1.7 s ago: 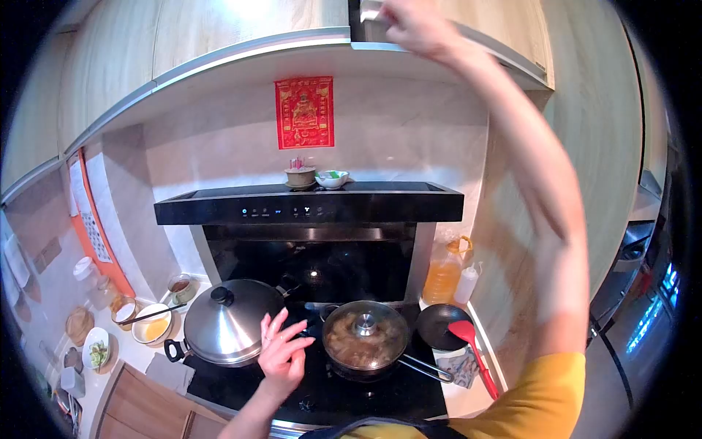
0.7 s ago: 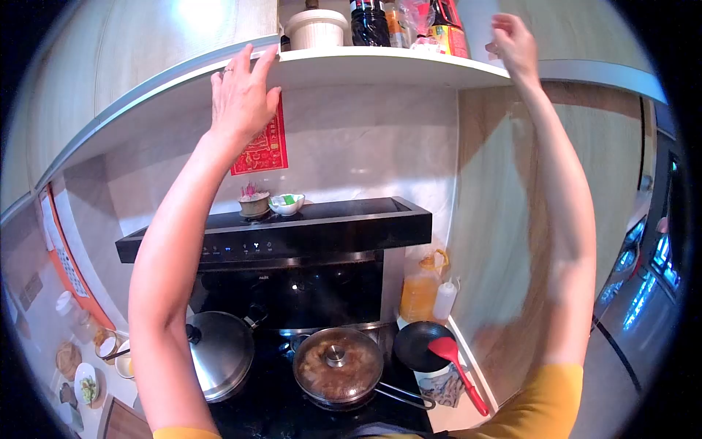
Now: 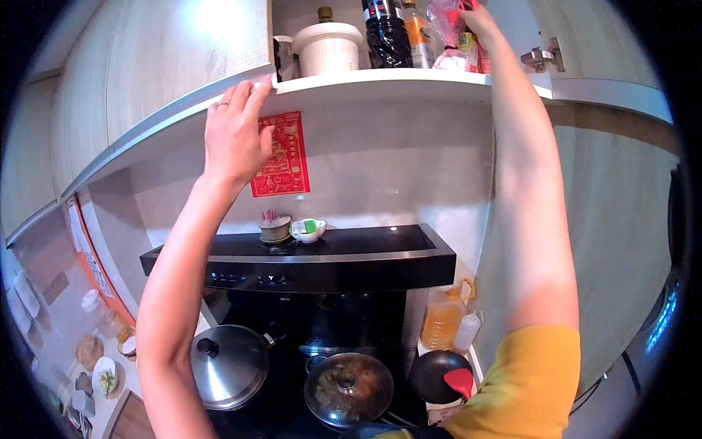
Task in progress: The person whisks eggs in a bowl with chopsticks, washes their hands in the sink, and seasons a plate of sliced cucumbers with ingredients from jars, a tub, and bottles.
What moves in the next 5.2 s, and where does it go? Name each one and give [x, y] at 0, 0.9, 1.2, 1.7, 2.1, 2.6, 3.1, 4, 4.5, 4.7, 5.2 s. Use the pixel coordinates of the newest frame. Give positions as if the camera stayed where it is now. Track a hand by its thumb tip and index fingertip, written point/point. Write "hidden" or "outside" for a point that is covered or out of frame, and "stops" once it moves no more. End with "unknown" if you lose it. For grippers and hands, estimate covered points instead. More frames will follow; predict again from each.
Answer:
large soy sauce bottle with yellow label and red handle: [474, 42] [463, 35] [469, 28] outside [164, 362] [104, 379] [110, 391] [116, 374] stops
gold bottle cap: hidden hidden hidden hidden hidden [62, 329] [87, 363] hidden hidden hidden hidden
pink and white plastic bag: [448, 35] [401, 32] [389, 30] [249, 64] hidden hidden hidden hidden hidden hidden hidden
left hand: [263, 125]/[266, 81] [424, 57]/[401, 53] [404, 59]/[388, 60] outside outside/[190, 385] [105, 426]/[107, 404] [105, 407]/[106, 396] [94, 350]/[91, 345] [95, 349]/[97, 345] [92, 340]/[92, 338] [95, 408]/[93, 410]
right hand: [450, 7]/outside outside outside unknown

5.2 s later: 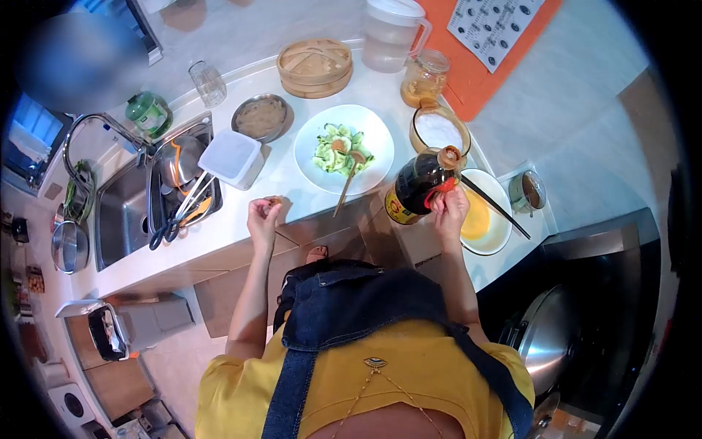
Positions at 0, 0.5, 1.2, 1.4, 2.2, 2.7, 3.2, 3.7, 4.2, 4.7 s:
large soy sauce bottle with yellow label and red handle: [419, 188] [401, 178] [385, 175] [384, 174] [388, 175] [386, 176] [385, 176] [388, 180] [390, 178] [413, 184]
right hand: [450, 188]/[443, 190] [415, 152]/[416, 162] [381, 145]/[390, 159] [378, 144]/[388, 158] [375, 143]/[387, 157] [371, 144]/[384, 158] [370, 143]/[382, 158] [374, 146]/[384, 160] [390, 147]/[400, 162] [452, 170]/[445, 182]

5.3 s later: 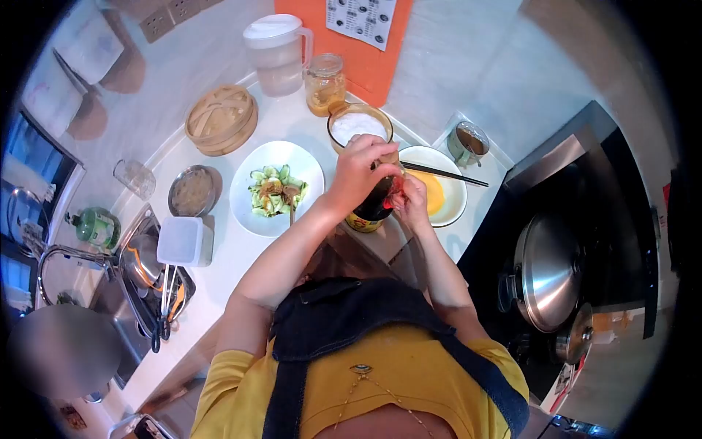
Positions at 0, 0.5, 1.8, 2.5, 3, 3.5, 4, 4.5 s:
large soy sauce bottle with yellow label and red handle: [372, 204] [374, 199] [377, 200] [498, 340] outside hidden hidden hidden
gold bottle cap: [386, 158] [393, 157] [390, 159] [642, 271] hidden hidden hidden hidden
left hand: [393, 168]/[396, 143] [388, 171]/[402, 143] [358, 175]/[331, 147] [391, 403]/[452, 323] outside unknown
right hand: [404, 178]/[402, 192] [403, 178]/[402, 194] [399, 180]/[399, 194] [601, 204]/[584, 254] unknown

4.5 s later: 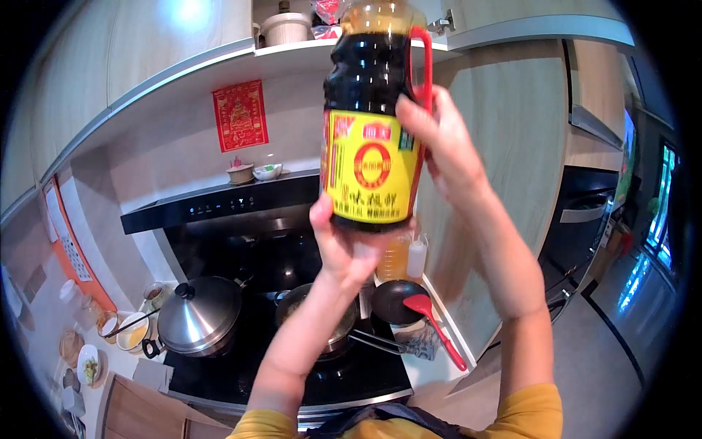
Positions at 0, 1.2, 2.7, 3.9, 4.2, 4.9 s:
large soy sauce bottle with yellow label and red handle: [375, 115] [395, 18] [390, 14] stops
white plastic tub: [286, 33] [286, 33] [286, 33] [286, 33] [288, 27] [311, 8]
round white tub lid with blue and green print: [286, 19] [286, 19] [286, 19] [286, 19] [279, 16] [318, 33]
pink and white plastic bag: [328, 16] [344, 14] [381, 7] [369, 15] stops
left hand: [319, 193]/[365, 157] [359, 12]/[356, 13] [391, 23]/[375, 25] [240, 78]/[247, 51] [229, 80]/[242, 49] [309, 20]/[304, 25]
right hand: [418, 96]/[409, 85] [394, 3]/outside [399, 27]/[390, 23] [288, 23]/[297, 6] [268, 18]/outside outside

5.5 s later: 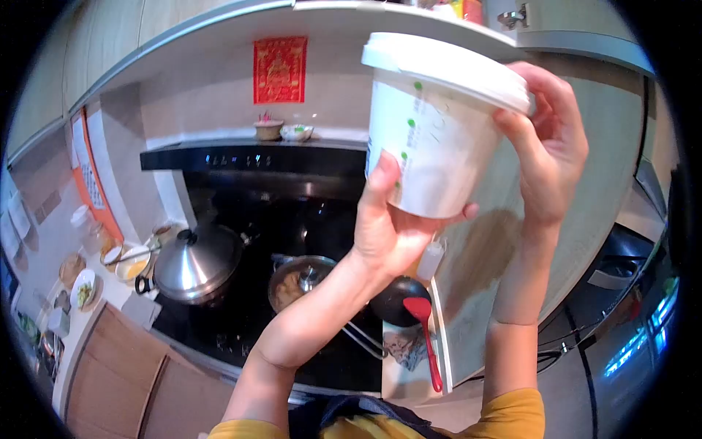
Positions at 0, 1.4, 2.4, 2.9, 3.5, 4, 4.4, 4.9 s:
white plastic tub: [437, 137] [74, 368] [40, 326] [42, 337] [56, 355] [62, 343] [46, 330] [44, 313]
round white tub lid with blue and green print: [448, 66] [68, 350] [40, 318] [50, 330] [49, 349] [48, 328] [50, 291] hidden
left hand: [378, 148]/[435, 130] [61, 381]/[67, 359] [34, 324]/[39, 313] unknown
right hand: [499, 108]/[520, 70] [60, 370]/[45, 343] [25, 294]/[22, 291] unknown

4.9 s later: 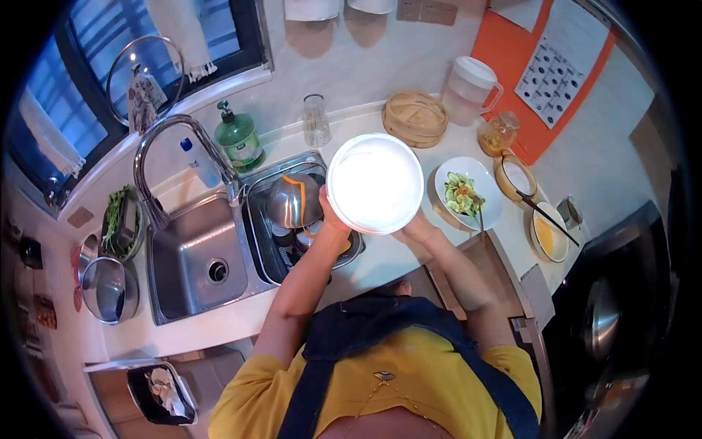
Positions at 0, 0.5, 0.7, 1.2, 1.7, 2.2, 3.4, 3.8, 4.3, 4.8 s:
white plastic tub: [374, 184] [391, 186] [414, 184] [447, 188] [463, 208] [467, 216] [455, 235] [455, 234] stops
small white plastic spoon: hidden [398, 201] [437, 191] [487, 179] [489, 205] [498, 213] [501, 177] [507, 168] [498, 171] [505, 168]
left hand: [321, 183]/[355, 164] [347, 180]/[377, 166] [379, 176]/[402, 162] [417, 185]/[429, 170] [435, 212]/[442, 193] [451, 220]/[450, 205] [433, 239]/[441, 227] [434, 237]/[440, 225] [436, 235]/[443, 224] [429, 234]/[438, 222]
right hand: [385, 218]/[383, 200] [465, 196]/[467, 187] [456, 209]/[463, 197] [510, 187]/[508, 180] [502, 204]/[498, 209] [516, 209]/[512, 214] [516, 180]/[511, 182] [520, 176]/[516, 177] [510, 176]/[506, 178] [516, 176]/[515, 174]

